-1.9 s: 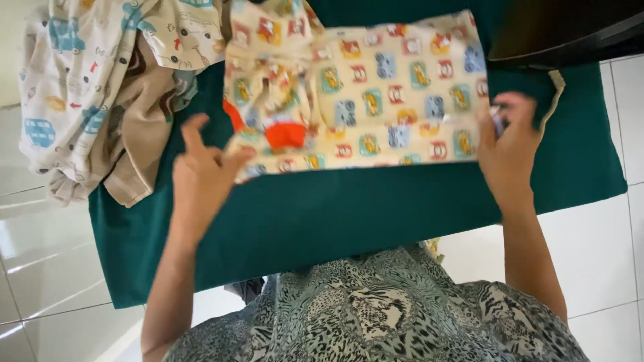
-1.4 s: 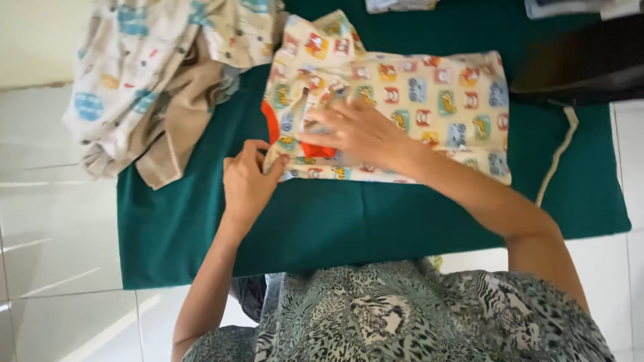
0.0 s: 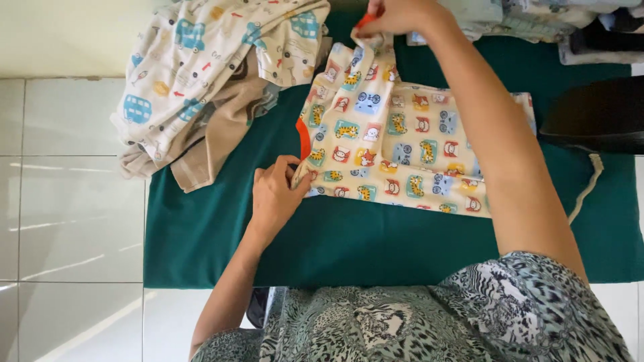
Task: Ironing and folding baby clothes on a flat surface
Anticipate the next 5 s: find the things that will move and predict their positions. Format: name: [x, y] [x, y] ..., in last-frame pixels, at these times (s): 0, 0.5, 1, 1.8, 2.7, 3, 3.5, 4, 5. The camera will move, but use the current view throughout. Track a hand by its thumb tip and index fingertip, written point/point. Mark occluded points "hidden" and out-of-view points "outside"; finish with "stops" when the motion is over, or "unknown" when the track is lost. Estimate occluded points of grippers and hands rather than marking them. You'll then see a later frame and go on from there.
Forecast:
left hand: [309, 178]/[298, 166] [309, 177]/[296, 166] [302, 176]/[289, 148] [337, 165]/[326, 166] [388, 141]/[376, 133] [391, 181]/[400, 148] [395, 199]/[396, 144] [350, 181]/[351, 134] [302, 189]/[289, 182]

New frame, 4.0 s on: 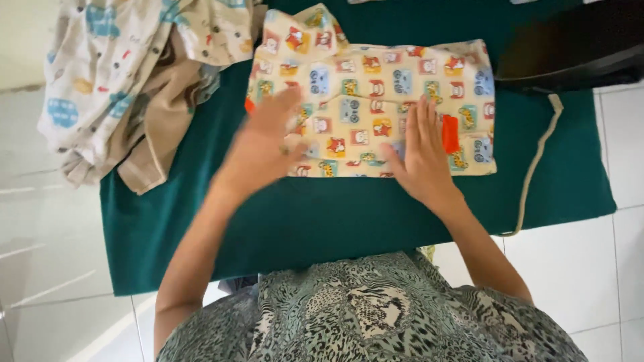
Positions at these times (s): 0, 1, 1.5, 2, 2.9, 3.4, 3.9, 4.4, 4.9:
black electric iron: [576, 48] [576, 48] [576, 48] [576, 48] [576, 48] [576, 48] [576, 48] [542, 38] [372, 137]
left hand: [308, 152]/[301, 103] [261, 168]/[247, 163] [262, 147]/[246, 135] [256, 80]/[238, 71] [280, 178]/[288, 165] [354, 150]/[359, 119] [328, 153]/[298, 99] [291, 149]/[273, 112] [275, 173]/[281, 168]
right hand: [382, 147]/[412, 106] [345, 162]/[345, 122] [379, 151]/[386, 114] [419, 151]/[441, 114] [451, 159]/[430, 131] [383, 152]/[380, 119] [521, 126]/[577, 113] [583, 52]/[594, 40] [374, 138]/[385, 125]

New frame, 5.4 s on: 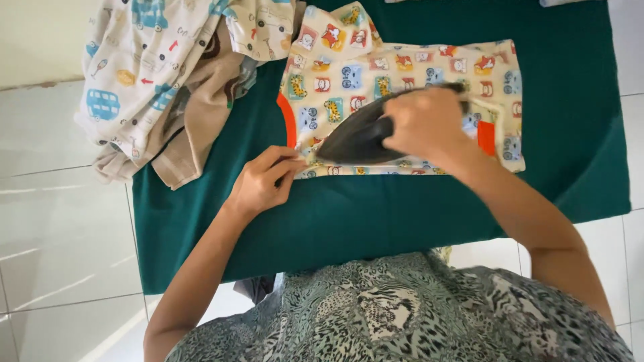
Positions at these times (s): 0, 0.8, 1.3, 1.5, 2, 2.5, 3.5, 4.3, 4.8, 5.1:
cream animal-print baby shirt with orange cuffs: [399, 108] [396, 112] [391, 105] [395, 104] [395, 106] [393, 107] [388, 108] [387, 111] [373, 114] [373, 114]
black electric iron: [384, 129] [405, 149] [406, 140] [406, 137] [406, 133] [386, 121] [390, 132] [609, 45] [628, 49] [621, 48]
left hand: [293, 169]/[301, 164] [288, 167]/[296, 163] [286, 163]/[291, 160] [289, 161]/[294, 159] [289, 162]/[293, 159] [287, 165]/[284, 154] [287, 170]/[293, 165] [286, 175]/[287, 168] [268, 114]/[260, 115] [272, 83]/[247, 60]
right hand: [387, 128]/[395, 119] [405, 145]/[417, 138] [410, 147]/[417, 140] [405, 141]/[411, 133] [406, 129]/[410, 124] [390, 110]/[392, 101] [395, 122]/[400, 111] outside [639, 68]/[622, 89] [625, 99]/outside

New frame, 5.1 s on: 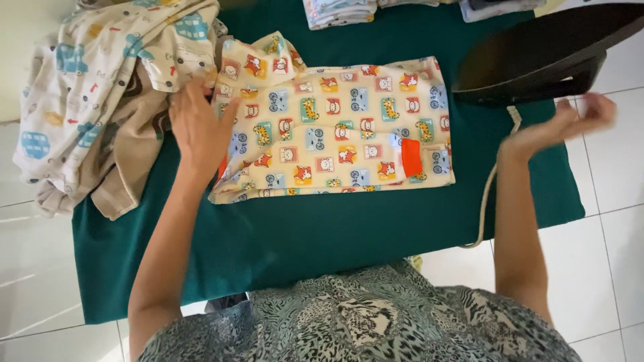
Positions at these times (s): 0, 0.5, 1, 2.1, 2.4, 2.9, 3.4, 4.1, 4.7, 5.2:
cream animal-print baby shirt with orange cuffs: [334, 127] [335, 128] [339, 144] [348, 149] [347, 145] [348, 148] [345, 149] [342, 145] stops
left hand: [234, 104]/[206, 83] [238, 91]/[238, 70] [227, 141]/[230, 127] [224, 130]/[233, 119] [220, 125]/[225, 117] [219, 119]/[222, 107] [222, 118]/[223, 110] [211, 120]/[224, 118] [240, 140]/[243, 129] [227, 163]/[213, 171]
right hand: [555, 102]/[587, 96] [407, 83]/[382, 48] [436, 130]/[432, 119] [445, 103]/[454, 111] [462, 101]/[468, 109] [358, 93]/[370, 101] [311, 179]/[315, 166] [427, 118]/[434, 101] [309, 128]/[283, 116] [283, 131]/[265, 115]

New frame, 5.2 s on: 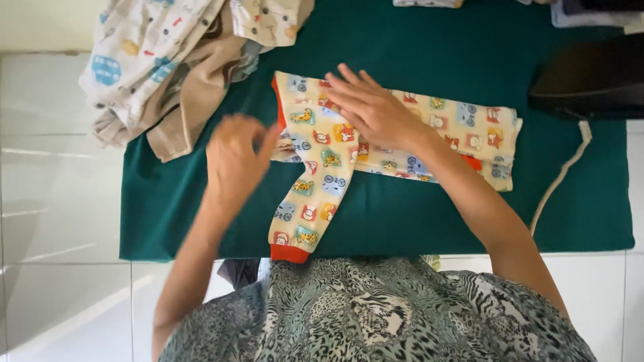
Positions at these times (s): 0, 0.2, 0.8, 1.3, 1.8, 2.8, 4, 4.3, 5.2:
black electric iron: [594, 78] [594, 78] [594, 78] [594, 78] [594, 78] [594, 78] [594, 78] outside [424, 129]
left hand: [280, 131]/[264, 136] [303, 185]/[283, 186] [301, 237]/[290, 196] [323, 132]/[327, 86] [282, 103]/[284, 94] [359, 164]/[364, 158] [368, 166]/[339, 89] [380, 221]/[388, 163] [288, 74]/[291, 76]
right hand: [340, 109]/[325, 89] [321, 108]/[298, 96] [311, 156]/[291, 89] [401, 138]/[395, 122] [497, 115]/[480, 124] [501, 122]/[510, 113] [498, 147]/[544, 133] [606, 118]/[642, 107] [417, 121]/[423, 105]

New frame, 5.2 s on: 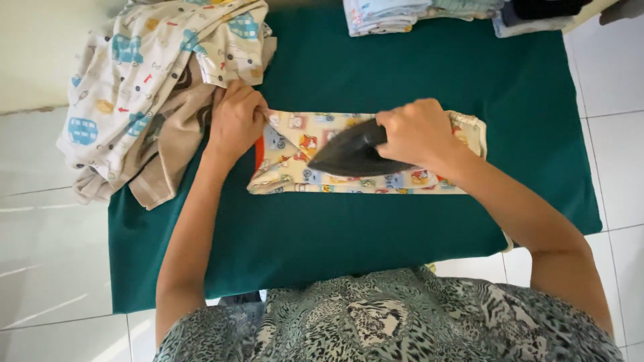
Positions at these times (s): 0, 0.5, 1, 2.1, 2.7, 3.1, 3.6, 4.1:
black electric iron: [374, 149] [374, 129] [333, 118] [369, 162] [377, 162] [377, 135] [430, 107] [475, 115]
left hand: [260, 109]/[263, 110] [262, 105]/[257, 109] [263, 108]/[256, 106] [282, 126]/[282, 106] [282, 121]/[283, 102] [288, 130]/[279, 109] [318, 152]/[313, 124] [340, 158]/[318, 122]
right hand: [384, 139]/[387, 124] [394, 119]/[402, 109] [344, 103]/[356, 91] [381, 149]/[388, 139] [390, 144]/[390, 130] [386, 114]/[390, 103] [446, 82]/[454, 71] [500, 99]/[507, 96]

